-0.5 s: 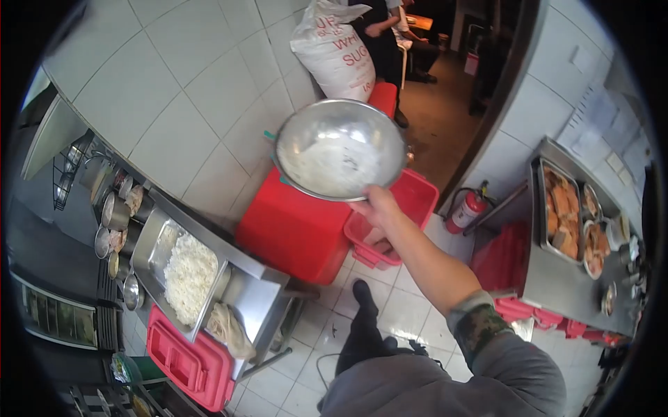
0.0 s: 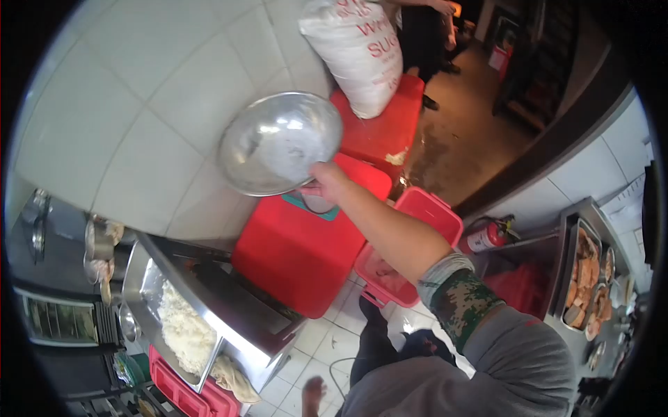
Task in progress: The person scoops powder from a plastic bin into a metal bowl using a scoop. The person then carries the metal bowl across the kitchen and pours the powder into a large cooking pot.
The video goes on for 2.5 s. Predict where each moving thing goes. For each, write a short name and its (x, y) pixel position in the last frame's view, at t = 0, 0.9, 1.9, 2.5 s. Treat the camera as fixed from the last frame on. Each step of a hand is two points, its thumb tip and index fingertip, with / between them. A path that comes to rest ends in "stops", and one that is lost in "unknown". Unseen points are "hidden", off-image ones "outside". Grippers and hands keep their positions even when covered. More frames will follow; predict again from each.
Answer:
metal bowl: (280, 143) (277, 159) stops
metal scoop: (385, 271) (392, 257) (413, 244) (425, 240)
left hand: (318, 379)/(320, 377) (386, 280)/(363, 284) stops
right hand: (307, 169)/(301, 164) (409, 248)/(407, 247) (419, 244)/(421, 242) (443, 237)/(443, 231)

